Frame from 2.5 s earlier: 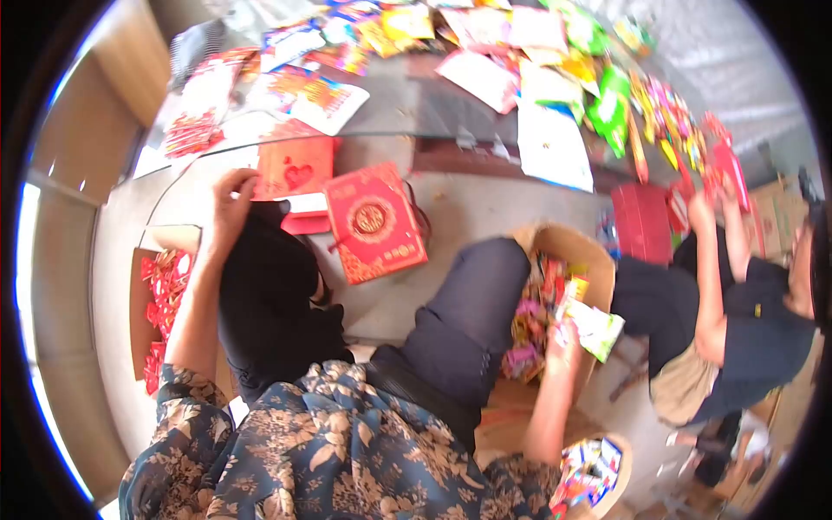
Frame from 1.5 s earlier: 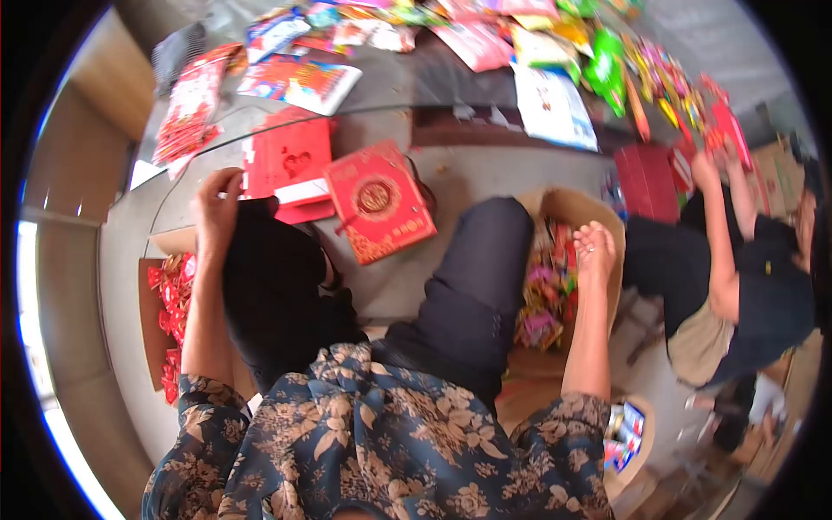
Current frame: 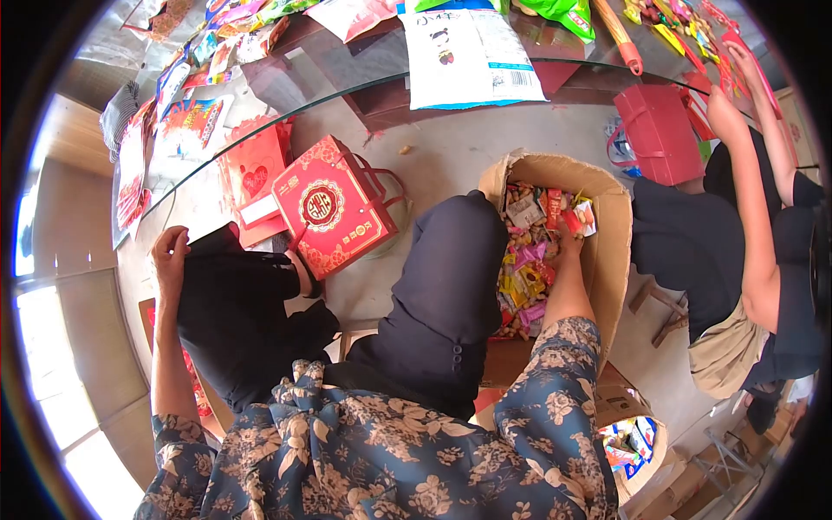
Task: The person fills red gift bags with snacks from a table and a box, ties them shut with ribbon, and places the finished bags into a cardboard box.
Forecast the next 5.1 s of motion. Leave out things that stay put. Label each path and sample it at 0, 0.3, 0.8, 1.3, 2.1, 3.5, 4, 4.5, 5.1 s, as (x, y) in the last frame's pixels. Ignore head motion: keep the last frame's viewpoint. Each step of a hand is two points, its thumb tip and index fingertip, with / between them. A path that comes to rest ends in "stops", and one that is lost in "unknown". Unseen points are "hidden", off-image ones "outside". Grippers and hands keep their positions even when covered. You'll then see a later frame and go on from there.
bunch of green, white and yellow snack pouches: (576, 218) (546, 203) (560, 219) (572, 238) (173, 33) (217, 103) stops
left hand: (182, 233)/(185, 230) (186, 230)/(188, 227) (183, 230)/(186, 228) (178, 235)/(179, 231) (167, 247)/(168, 243) (187, 230)/(188, 226) (187, 235)/(188, 233) (189, 238)/(190, 237) (193, 234)/(194, 233)
right hand: (559, 217)/(566, 225) (531, 215)/(545, 210) (548, 239)/(565, 229) (582, 262)/(606, 244) outside (531, 341)/(540, 338) (506, 307)/(525, 292) (494, 263)/(515, 233) (483, 289)/(493, 256)

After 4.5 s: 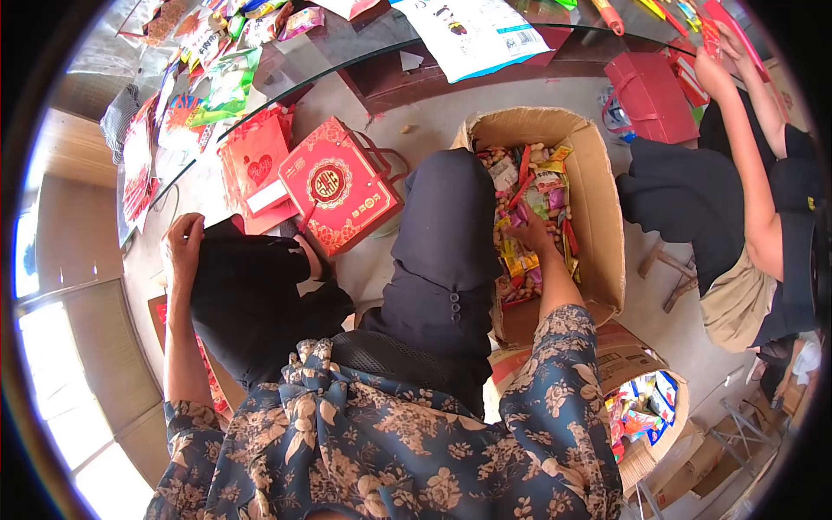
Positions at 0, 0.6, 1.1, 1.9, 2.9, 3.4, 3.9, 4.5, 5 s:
bunch of yellow and pink snack packets: (519, 247) (506, 237) (509, 237) (521, 95) (262, 2) stops
bunch of small white, teal and yellow snack packets: hidden hidden hidden hidden hidden (553, 179) (527, 164) (527, 182) (559, 190)
left hand: (199, 219)/(200, 218) (203, 216)/(204, 215) (200, 220)/(201, 220) (192, 220)/(192, 217) (188, 222)/(188, 219) (199, 212)/(200, 212) (207, 200)/(207, 200) (208, 198)/(208, 199) (210, 208)/(209, 207)
right hand: (502, 231)/(520, 202) (494, 258)/(501, 224) (495, 245)/(505, 224) (496, 93)/(516, 54) (584, 174)/(575, 177) (543, 180)/(564, 174) (512, 163)/(543, 148) (529, 183)/(541, 172) (556, 195)/(576, 170)

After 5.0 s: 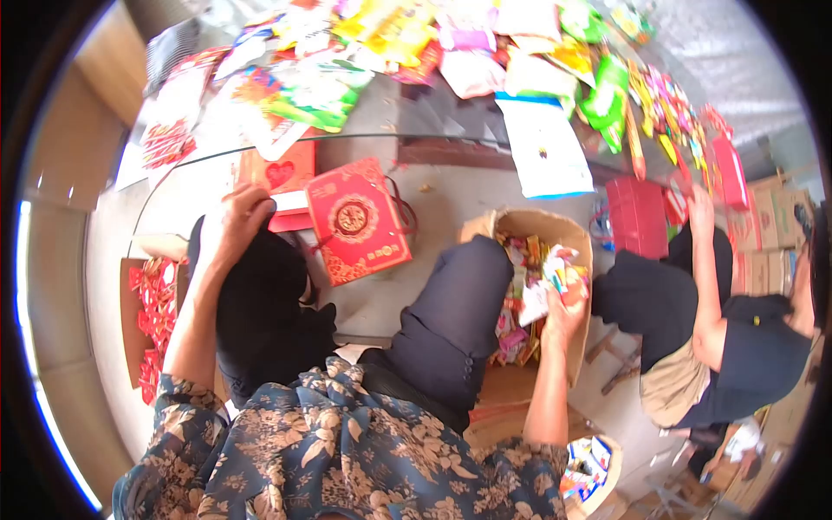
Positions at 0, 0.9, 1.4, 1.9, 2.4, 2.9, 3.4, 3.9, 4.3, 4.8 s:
bunch of small white, teal and yellow snack packets: (550, 282) (265, 71) stops
white snack packet with red print: hidden hidden hidden hidden hidden hidden (509, 300) (597, 287) (510, 29) (458, 24)
left hand: (267, 204)/(264, 202) (250, 213)/(249, 207) (254, 211)/(251, 206) (265, 204)/(264, 203) (262, 207)/(260, 207) (267, 208)/(265, 207) (268, 208)/(267, 204) (263, 211)/(262, 208) (258, 211)/(256, 209) (256, 210)/(253, 206)
right hand: (550, 287)/(569, 271) (276, 50)/(263, 25) (551, 189)/(543, 185) (502, 288)/(514, 286) (464, 282)/(488, 263) (465, 272)/(480, 267) (514, 285)/(526, 281) (613, 265)/(622, 253) (518, 29)/(537, 19) (546, 14)/(562, 3)

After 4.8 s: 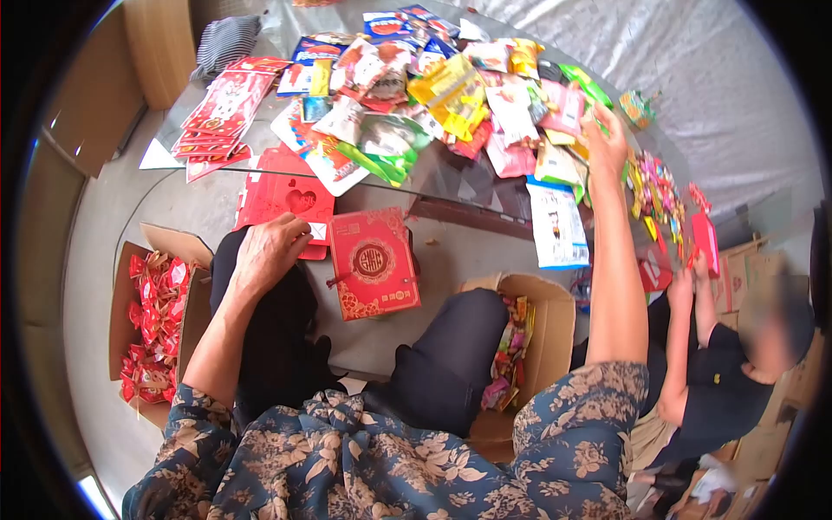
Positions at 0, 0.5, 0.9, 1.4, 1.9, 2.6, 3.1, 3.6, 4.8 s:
bunch of pink-white and orange snack pouches: hidden hidden (473, 365) (458, 360) (457, 356) (466, 354) (477, 374) (527, 372) (411, 97)
right hand: (586, 119)/(598, 109) (506, 367)/(514, 355) (474, 367)/(486, 364) (445, 381)/(466, 363) (440, 371)/(460, 360) (453, 365)/(463, 360) (476, 374)/(484, 371) (535, 383)/(548, 375) (464, 76)/(484, 60)

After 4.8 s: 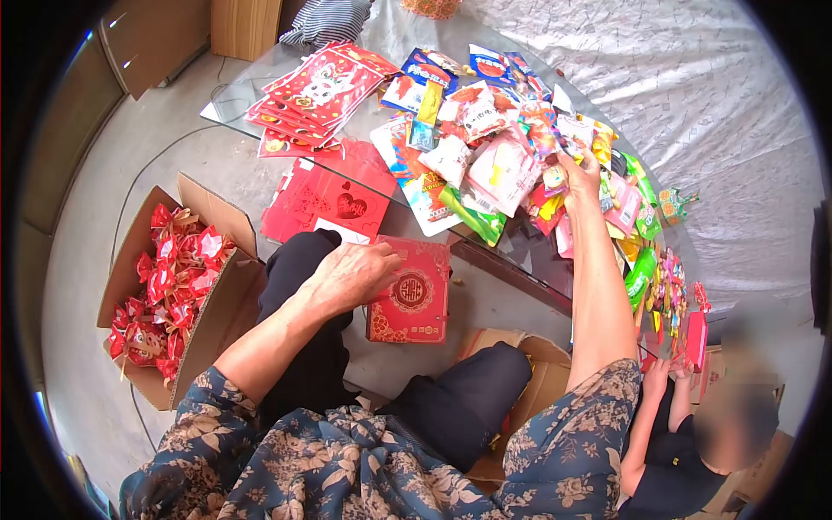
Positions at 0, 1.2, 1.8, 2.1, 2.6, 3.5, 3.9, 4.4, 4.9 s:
bunch of pink-white and orange snack pouches: (515, 161) (497, 172) stops
bunch of small purple, yellow and green candies: hidden hidden (492, 354) (479, 360) (474, 371) (522, 425) (596, 355) (562, 197) (562, 197)
left hand: (392, 278)/(387, 268) (418, 290)/(419, 285) (402, 286)/(402, 282) (401, 287)/(400, 283) (399, 291)/(397, 287) (400, 288)/(399, 281) (407, 296)/(401, 290) stops
right hand: (560, 155)/(578, 144) (518, 403)/(515, 402) (486, 356)/(504, 342) (471, 377)/(483, 354) (460, 381)/(471, 369) (535, 412)/(540, 409) (609, 327)/(611, 318) (619, 187)/(619, 184) (604, 376)/(598, 369)

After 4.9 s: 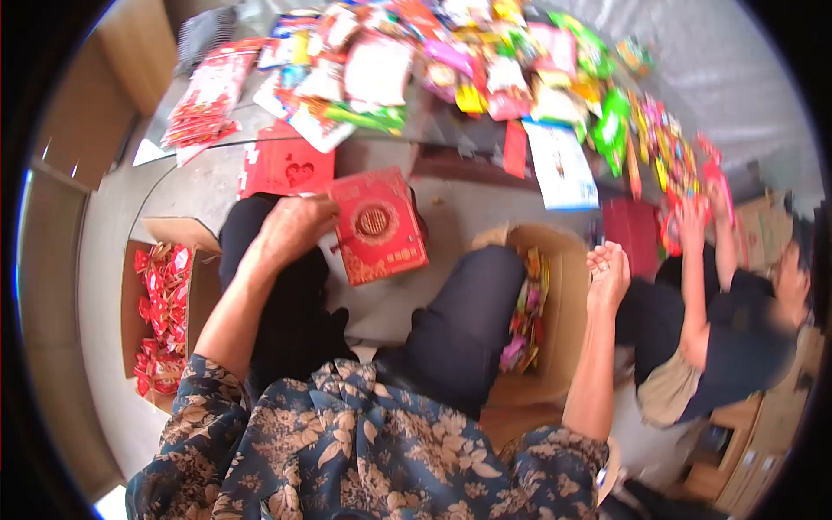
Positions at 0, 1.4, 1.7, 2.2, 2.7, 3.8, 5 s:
bunch of blue-white, red and pink snack packets: hidden (525, 321) (523, 327) (499, 342) (498, 344) (596, 298) (445, 26)
left hand: (333, 222)/(332, 215) (330, 228)/(327, 225) (332, 228)/(330, 223) (328, 227)/(325, 222) (324, 230)/(322, 225) (332, 234)/(330, 227) (342, 237)/(344, 221)
right hand: (613, 242)/(604, 238) (510, 330)/(528, 328) (506, 336)/(520, 333) (477, 352)/(493, 332) (487, 354)/(492, 344) (605, 310)/(602, 294) outside

